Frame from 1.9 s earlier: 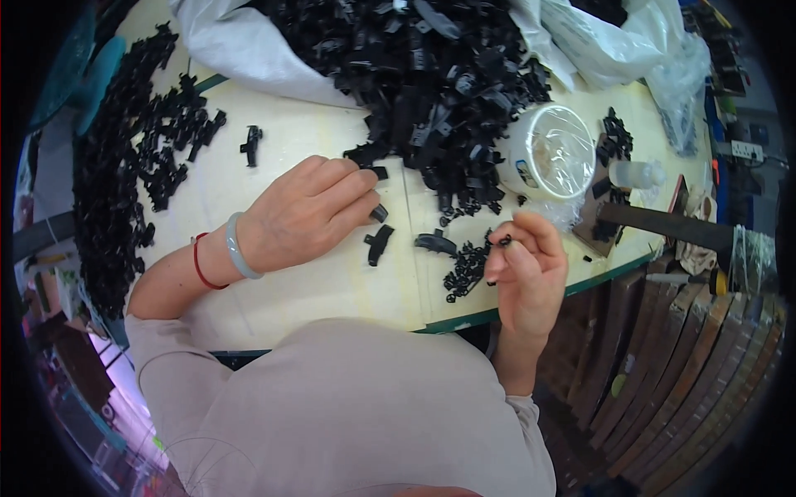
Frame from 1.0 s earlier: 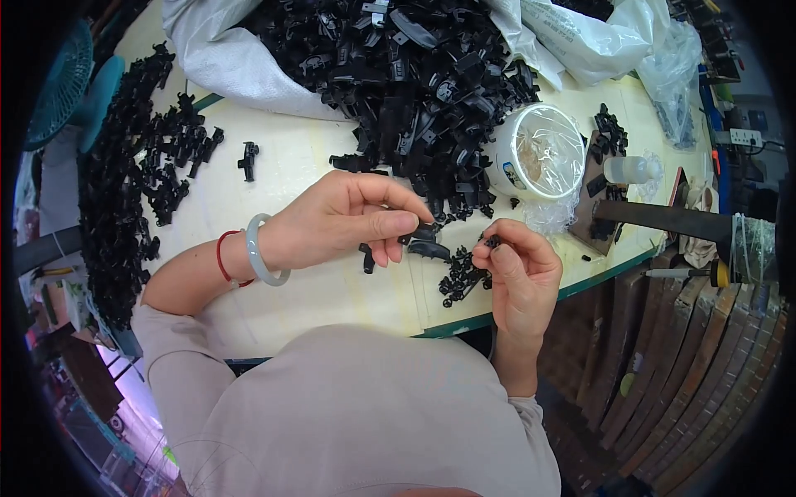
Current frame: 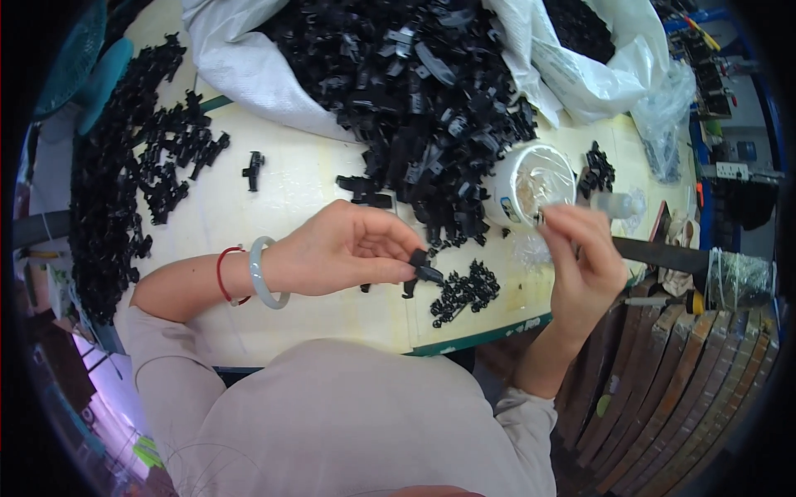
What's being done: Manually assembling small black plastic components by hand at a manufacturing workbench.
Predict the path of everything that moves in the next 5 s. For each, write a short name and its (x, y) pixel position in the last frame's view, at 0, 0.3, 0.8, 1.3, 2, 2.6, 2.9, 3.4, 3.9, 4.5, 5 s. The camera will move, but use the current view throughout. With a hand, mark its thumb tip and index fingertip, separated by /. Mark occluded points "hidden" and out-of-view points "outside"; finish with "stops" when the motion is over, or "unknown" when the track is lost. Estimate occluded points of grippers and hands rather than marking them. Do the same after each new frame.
black plastic clip body: (425, 267) (428, 262) (424, 262) (422, 264) (240, 153) stops
black plastic clip body: (366, 287) (366, 287) (366, 287) (366, 287) (366, 287) (369, 263) (379, 282) (374, 298) (377, 262) (381, 280) (403, 271)
small black plastic insert: (541, 217) (475, 254) (440, 250) (433, 252) hidden hidden hidden hidden hidden hidden hidden
small black plastic insert: hidden hidden hidden hidden hidden (469, 267) (487, 270) (491, 271) (509, 255) (535, 182) (428, 258)
left hand: (403, 273)/(416, 252) (417, 260)/(434, 249) (414, 259)/(435, 243) (412, 263)/(429, 246) (231, 175)/(230, 152) (376, 294)/(378, 243) (388, 302)/(395, 276) (396, 279)/(406, 272) (376, 256)/(399, 249) (377, 282)/(391, 269) (390, 267)/(406, 255)
right hand: (542, 227)/(550, 213) (468, 265)/(478, 253) (439, 260)/(449, 249) (433, 261)/(445, 251) (491, 286)/(499, 269) (472, 275)/(476, 268) (492, 278)/(496, 269) (491, 278)/(497, 266) (508, 266)/(519, 250) (553, 209)/(548, 185) (429, 266)/(432, 250)

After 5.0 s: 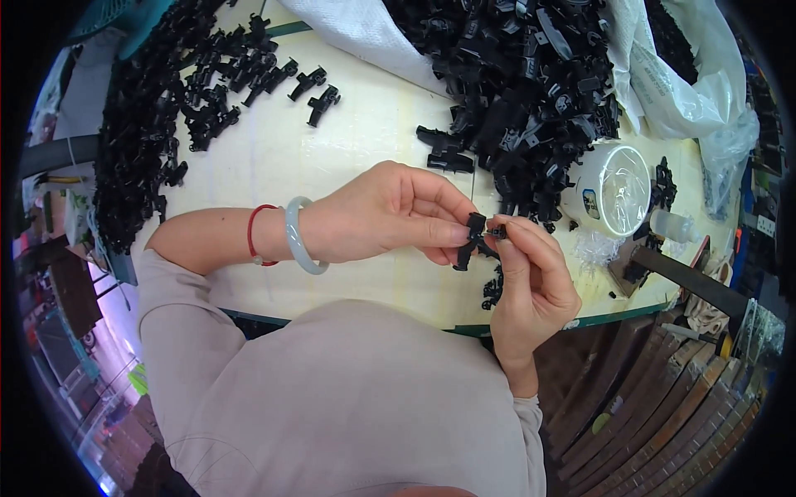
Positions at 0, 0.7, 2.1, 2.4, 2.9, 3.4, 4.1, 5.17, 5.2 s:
black plastic clip body: (470, 241) (471, 240) (380, 162) (301, 94) (319, 104) stops
black plastic clip body: (438, 139) (438, 139) (438, 139) (438, 139) (434, 138) (430, 136) (456, 208) (471, 242) (473, 246)
small black plastic insert: (498, 232) (482, 228) hidden hidden hidden hidden hidden hidden hidden
small black plastic insert: hidden hidden hidden hidden hidden (510, 218) (555, 242) (601, 227) (591, 232)
left hand: (458, 234)/(474, 225) (458, 233)/(473, 228) (367, 163)/(377, 144) (293, 111)/(297, 84) (429, 154)/(423, 129) (415, 147)/(416, 133) (437, 207)/(458, 194) (459, 232)/(475, 221) (465, 236)/(481, 224)
right hand: (496, 242)/(504, 225) (491, 241)/(494, 228) (562, 264)/(592, 243) (537, 271)/(551, 258) (527, 264)/(529, 242) (509, 242)/(514, 238) (553, 256)/(566, 247) (593, 230)/(609, 218) (582, 239)/(601, 228)

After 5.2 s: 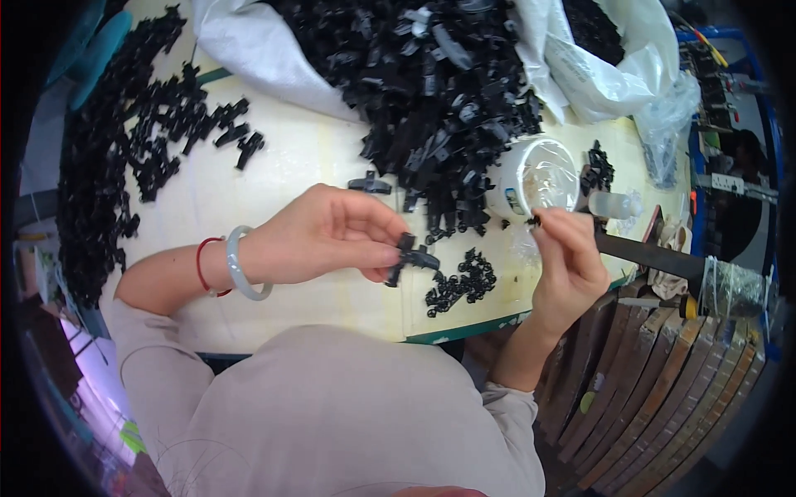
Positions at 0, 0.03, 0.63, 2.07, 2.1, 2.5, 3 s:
black plastic clip body: (400, 258) (403, 262) (415, 267) (414, 269) (413, 269) (414, 270) (409, 277)
small black plastic insert: (534, 221) (524, 228) (471, 257) (444, 260) (438, 261) (428, 257) (422, 264)
left hand: (390, 250)/(406, 237) (396, 253)/(413, 239) (403, 267)/(422, 252) (402, 268)/(422, 257) (403, 268)/(423, 256) (403, 269)/(424, 256) (402, 274)/(416, 265)
right hand: (527, 225)/(539, 212) (516, 236)/(532, 223) (462, 263)/(481, 257) (443, 270)/(457, 258) (439, 272)/(451, 259) (433, 274)/(438, 257) (427, 282)/(427, 267)

